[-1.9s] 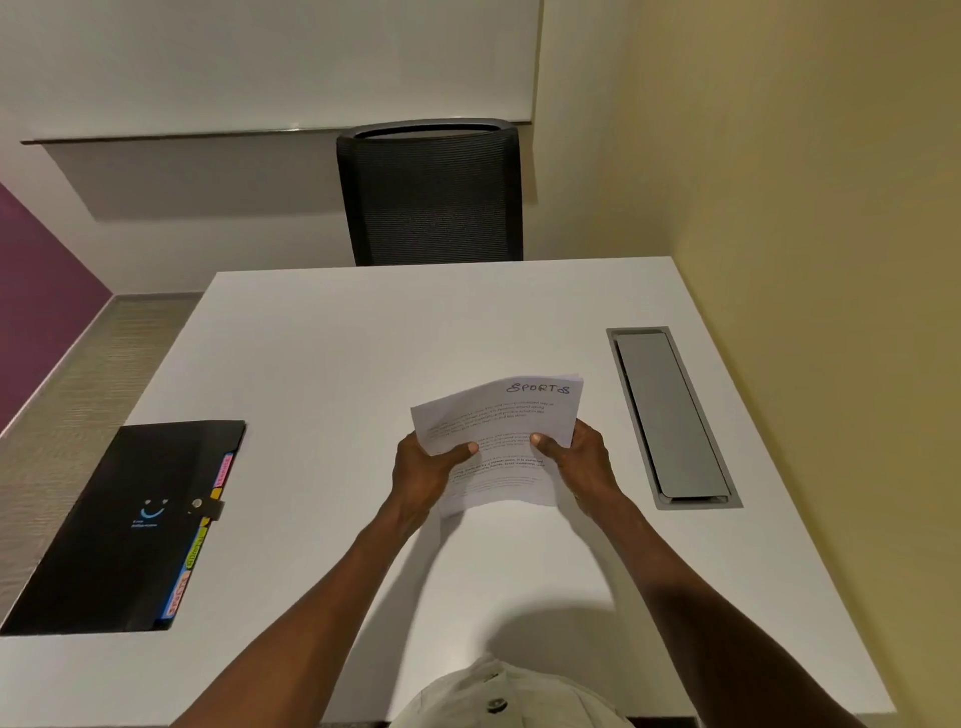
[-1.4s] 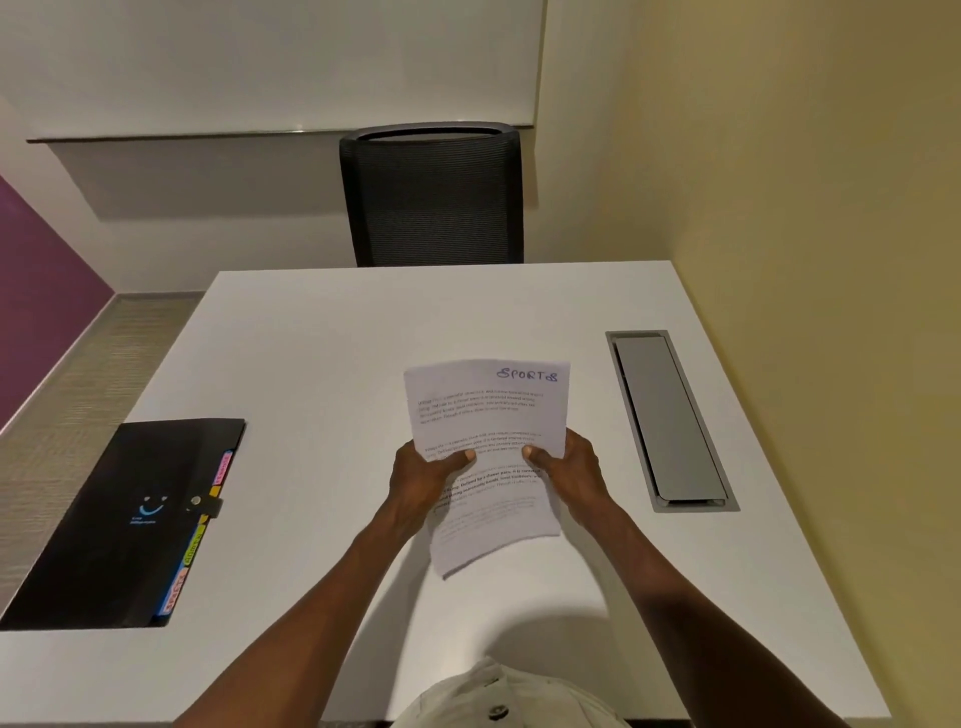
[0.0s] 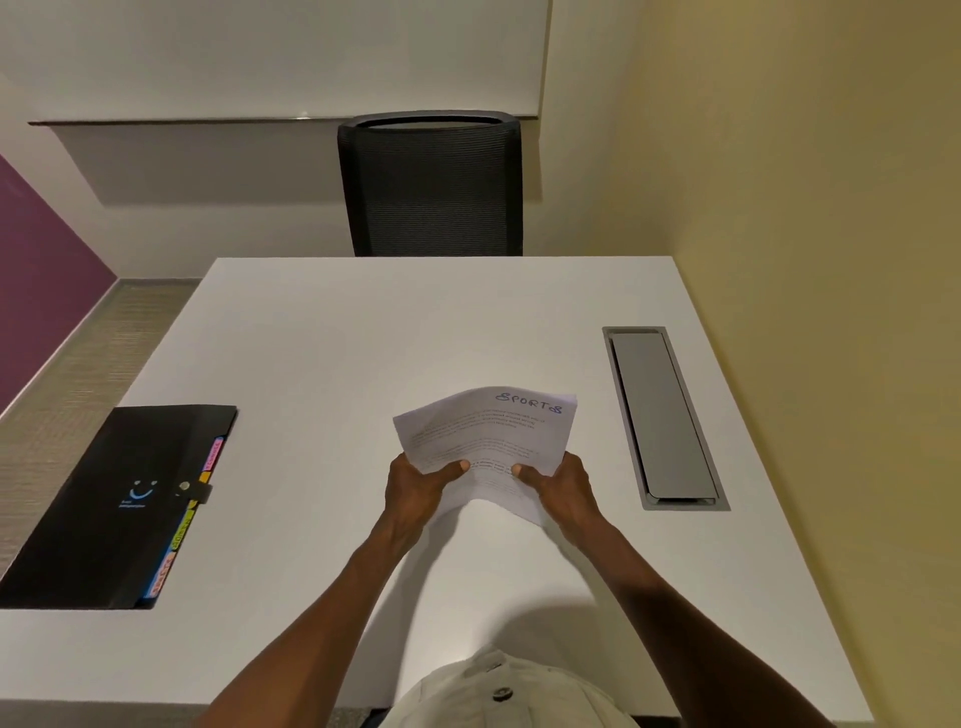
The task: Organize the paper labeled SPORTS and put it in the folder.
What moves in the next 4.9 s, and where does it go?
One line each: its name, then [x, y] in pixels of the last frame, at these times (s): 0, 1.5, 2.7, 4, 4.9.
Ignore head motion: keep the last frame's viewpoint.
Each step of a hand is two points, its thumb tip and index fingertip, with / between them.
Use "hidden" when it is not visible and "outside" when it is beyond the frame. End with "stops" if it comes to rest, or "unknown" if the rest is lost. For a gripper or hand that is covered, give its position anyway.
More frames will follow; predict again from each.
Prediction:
white papers labeled SPORTS: [488, 447] [270, 459] [301, 453] [310, 392] [215, 377]
black expanding folder with smiley: [123, 500] [123, 500] [119, 498] [110, 450] [105, 441]
left hand: [468, 468]/[452, 446] [239, 463]/[249, 445] [182, 544]/[134, 488] [34, 437]/[35, 387] [106, 427]/[54, 412]
right hand: [517, 471]/[525, 453] [280, 469]/[300, 434] [310, 473]/[330, 444] [311, 400]/[358, 383] [237, 371]/[230, 366]

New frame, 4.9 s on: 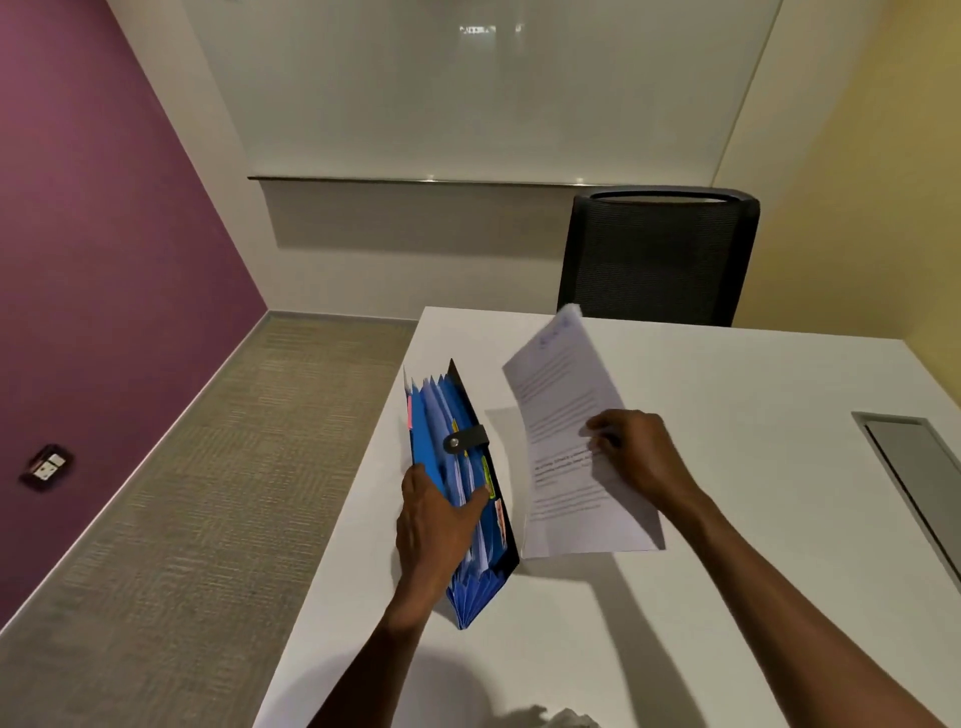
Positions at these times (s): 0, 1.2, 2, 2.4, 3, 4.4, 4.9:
white papers labeled SPORTS: [575, 441] [518, 473] [560, 519] [573, 513] [638, 459] [616, 429] [509, 449]
left hand: [486, 483]/[418, 460] [481, 471]/[404, 458] [484, 511]/[480, 511] [495, 509]/[485, 512] [500, 508]/[485, 503] [483, 491]/[473, 491] [452, 485]/[455, 488]
right hand: [604, 439]/[591, 432] [500, 445]/[505, 445] [551, 492]/[552, 496] [577, 499]/[579, 504] [669, 462]/[724, 421] [653, 452]/[658, 433] [543, 442]/[543, 423]

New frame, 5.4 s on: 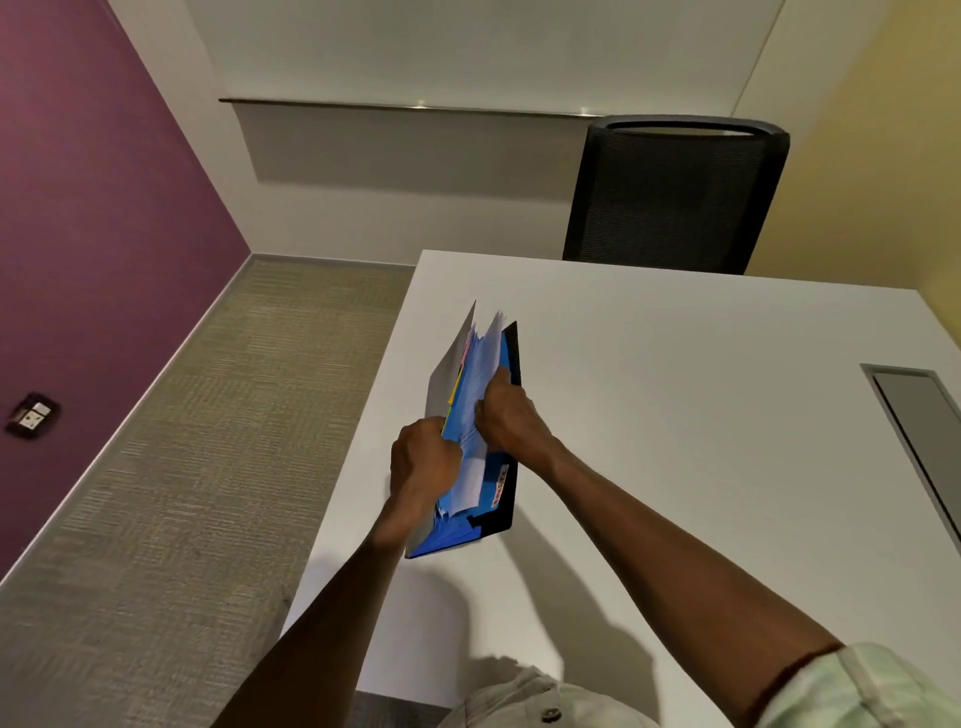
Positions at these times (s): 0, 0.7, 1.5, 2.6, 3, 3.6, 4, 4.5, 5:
white papers labeled SPORTS: [473, 411] [470, 427] [526, 445] hidden hidden hidden hidden hidden hidden
black expanding folder with smiley: [464, 441] [464, 443] [483, 451] [497, 464] [496, 465] [496, 465] [504, 465] [500, 465] [460, 447]
left hand: [442, 445]/[450, 447] [442, 442]/[450, 440] [518, 463]/[499, 455] [505, 530]/[514, 477] [506, 529]/[516, 477] [506, 518]/[517, 473] [457, 488]/[444, 468] [437, 482]/[429, 469] [391, 458]/[383, 443]
right hand: [486, 409]/[499, 391] [498, 410]/[502, 403] [579, 428]/[582, 434] [556, 464]/[560, 485] [546, 471]/[547, 480] [553, 475]/[555, 480] [573, 500]/[588, 495] [562, 514]/[565, 499] [527, 494]/[519, 489]

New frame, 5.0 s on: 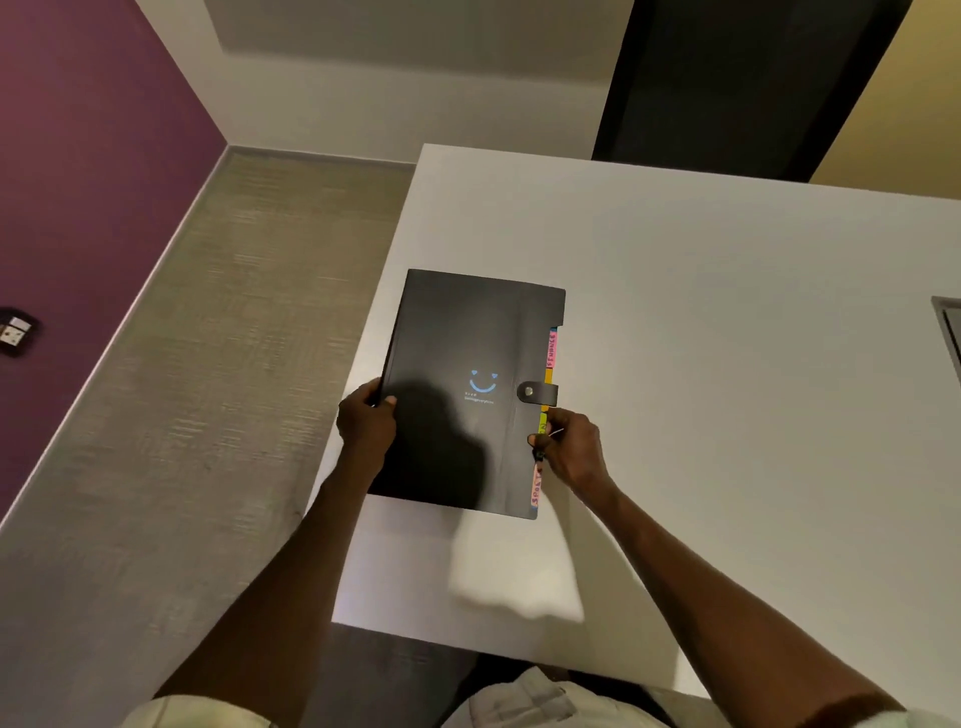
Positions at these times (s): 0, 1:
black expanding folder with smiley: [468, 389] [428, 415]
left hand: [391, 400]/[382, 382] [357, 444]/[351, 422]
right hand: [542, 442]/[534, 437] [490, 484]/[490, 455]

